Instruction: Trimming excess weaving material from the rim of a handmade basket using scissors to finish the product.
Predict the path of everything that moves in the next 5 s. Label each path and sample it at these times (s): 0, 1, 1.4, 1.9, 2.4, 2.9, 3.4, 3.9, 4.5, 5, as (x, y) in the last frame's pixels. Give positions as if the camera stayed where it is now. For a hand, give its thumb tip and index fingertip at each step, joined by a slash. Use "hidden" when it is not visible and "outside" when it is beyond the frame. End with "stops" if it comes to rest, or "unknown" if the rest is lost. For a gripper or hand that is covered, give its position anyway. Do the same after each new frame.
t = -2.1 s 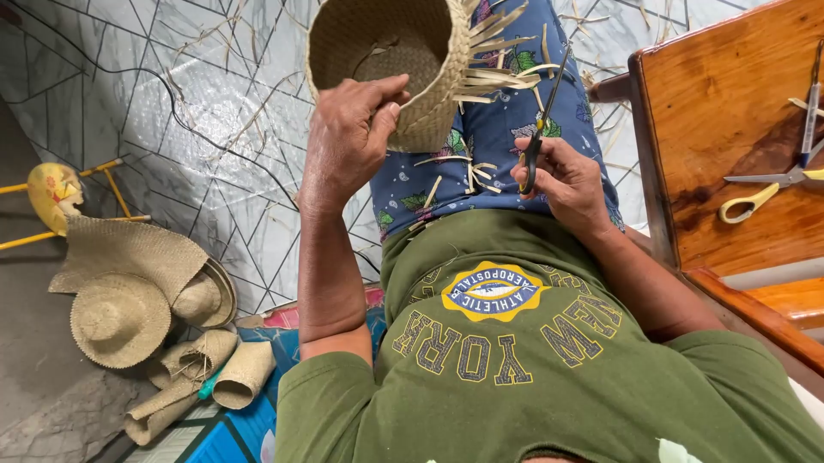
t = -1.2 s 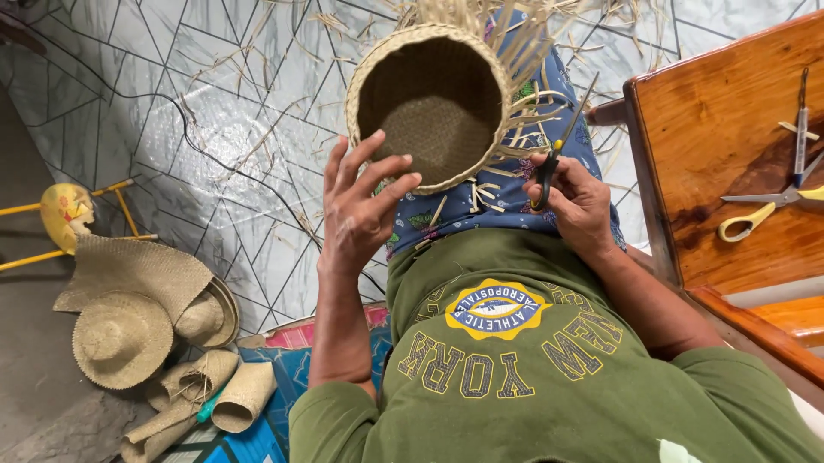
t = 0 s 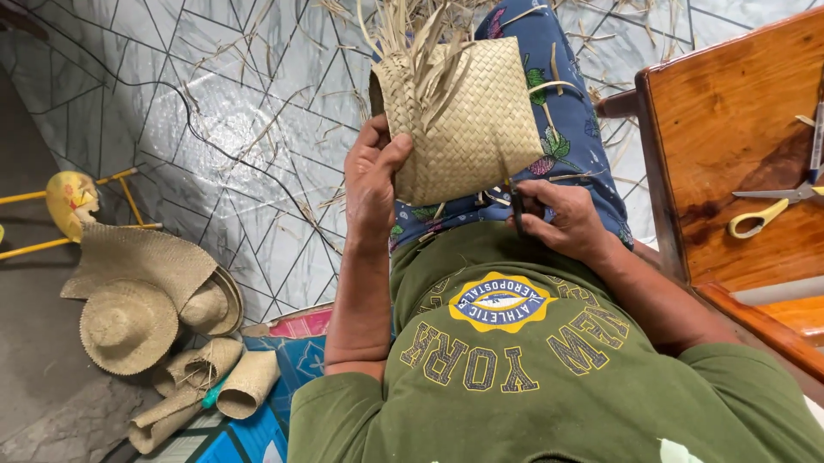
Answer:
black-handled scissors: (510, 186) (513, 173) (513, 167) (510, 163) (515, 169) (489, 188) (489, 185) (487, 189) (494, 188) (512, 177)
left hand: (408, 139)/(405, 117) (433, 129)/(443, 152) (450, 138)/(462, 161) (455, 139)/(470, 150) (484, 160)/(463, 144) (425, 143)/(421, 129) (399, 103)/(406, 106) (384, 113)/(397, 127) (386, 121)/(395, 110) (397, 118)/(410, 157)
right hand: (510, 220)/(514, 192) (528, 191)/(524, 157) (520, 186)/(525, 146) (516, 180)/(521, 146) (520, 192)/(518, 159) (499, 208)/(496, 168) (500, 206)/(495, 168) (500, 214)/(493, 173) (504, 209)/(501, 175) (521, 198)/(520, 167)

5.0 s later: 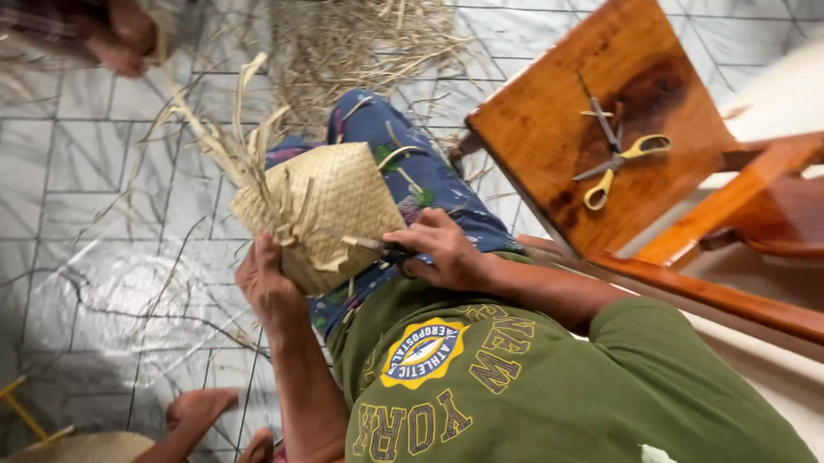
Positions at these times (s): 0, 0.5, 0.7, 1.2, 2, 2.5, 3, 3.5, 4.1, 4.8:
woven straw basket: (322, 215) (323, 211) (319, 213) (314, 218) (320, 207) (307, 206) (300, 206) (298, 199) (327, 208) (322, 213)
black-handled scissors: (384, 247) (376, 253) (370, 258) (371, 262) (382, 260) (385, 240) (380, 242) (383, 227) (426, 238) (584, 395)
left hand: (263, 233)/(288, 261) (295, 243)/(300, 237) (295, 251)/(299, 234) (297, 267)/(292, 247) (308, 269)/(300, 242) (297, 231)/(306, 240) (288, 235)/(308, 246) (331, 238)/(319, 225) (404, 232)/(384, 212) (289, 257)/(284, 234)
right hand: (399, 261)/(386, 237) (398, 269)/(383, 243) (405, 274)/(385, 249) (404, 277)/(385, 252) (415, 275)/(394, 251) (402, 262)/(389, 226) (396, 255)/(381, 227) (400, 242)/(387, 216) (413, 239)/(403, 218) (563, 454)/(541, 444)

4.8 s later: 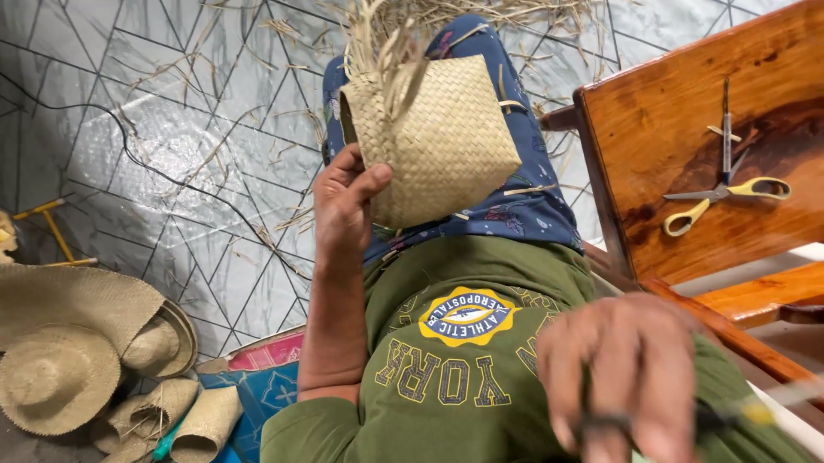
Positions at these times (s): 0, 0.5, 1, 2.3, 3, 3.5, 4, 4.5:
black-handled scissors: (727, 415) (556, 299) (456, 230) (481, 184) (480, 181) (476, 181) (471, 180) (469, 178)
left hand: (383, 176)/(383, 149) (377, 174)/(370, 152) (402, 179)/(397, 164) (413, 172)/(408, 156) (435, 185)/(429, 168) (440, 191)/(435, 177) (439, 190)/(436, 170) (440, 191)/(438, 169)
right hand: outside/(661, 449) (631, 419)/(577, 437) (491, 275)/(467, 233) (501, 206)/(495, 173) (500, 200)/(496, 168) (482, 200)/(485, 159) (476, 210)/(481, 163) (475, 205)/(478, 163)

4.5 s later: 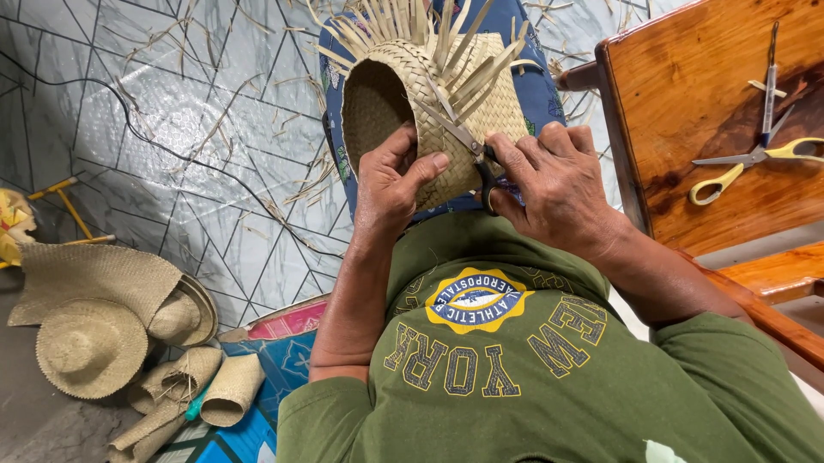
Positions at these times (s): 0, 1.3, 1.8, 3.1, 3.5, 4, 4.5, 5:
black-handled scissors: (478, 150) (483, 175) (502, 175) (496, 162) (489, 161) (488, 161) (498, 164) (488, 164)
left hand: (446, 166)/(443, 141) (409, 157)/(405, 156) (413, 155)/(407, 156) (438, 166)/(432, 149) (441, 163)/(435, 146) (441, 162)/(435, 149) (424, 164)/(419, 149) (420, 164)/(412, 147)
right hand: (484, 180)/(487, 133) (502, 195)/(496, 164) (518, 199)/(513, 162) (518, 173)/(514, 140) (511, 177)/(508, 144) (512, 174)/(509, 148) (510, 187)/(507, 154) (507, 185)/(501, 151)

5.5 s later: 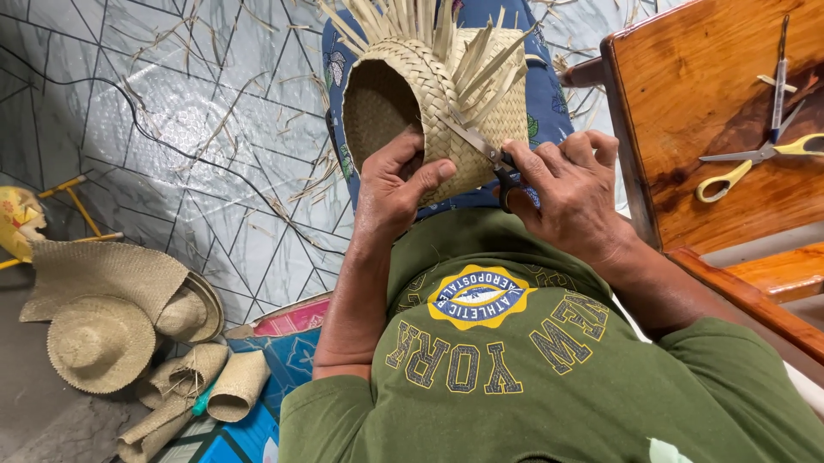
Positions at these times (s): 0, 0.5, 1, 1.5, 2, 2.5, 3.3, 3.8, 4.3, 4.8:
black-handled scissors: (492, 154) (489, 154) (487, 149) (494, 168) (496, 171) (502, 162) (488, 159) (486, 156) (486, 160) (473, 153)
left hand: (460, 170)/(443, 164) (470, 161)/(448, 169) (462, 167)/(450, 158) (419, 154)/(420, 153) (427, 149)/(422, 142) (434, 148)/(426, 143) (443, 165)/(443, 159) (447, 160)/(448, 151) (394, 152)/(385, 115) (412, 162)/(362, 94)
right hand: (514, 175)/(505, 140) (503, 179)/(504, 138) (506, 166)/(505, 142) (510, 188)/(508, 157) (510, 187)/(512, 158) (515, 189)/(518, 152) (499, 180)/(503, 142) (502, 173)/(503, 144) (498, 185)/(494, 151) (492, 186)/(482, 143)

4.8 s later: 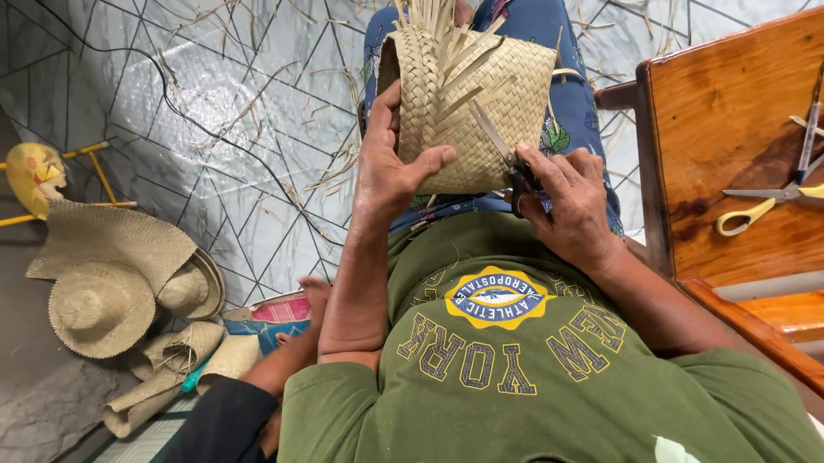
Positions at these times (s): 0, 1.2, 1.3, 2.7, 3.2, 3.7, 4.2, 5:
woven straw basket: (463, 111) (455, 94) (462, 99) (467, 105) (475, 106) (471, 105) (480, 107) (485, 109)
left hand: (450, 157)/(413, 85) (429, 125)/(428, 113) (428, 127)/(428, 112) (412, 124)/(415, 114) (432, 131)/(437, 125) (444, 121)/(448, 123) (460, 131)/(464, 140) (481, 130)/(488, 143)
right hand: (522, 192)/(520, 148) (530, 187)/(529, 149) (533, 186)/(532, 146) (512, 202)/(517, 161) (520, 192)/(523, 155) (529, 186)/(531, 152) (531, 180)/(531, 141) (532, 161)/(539, 132)

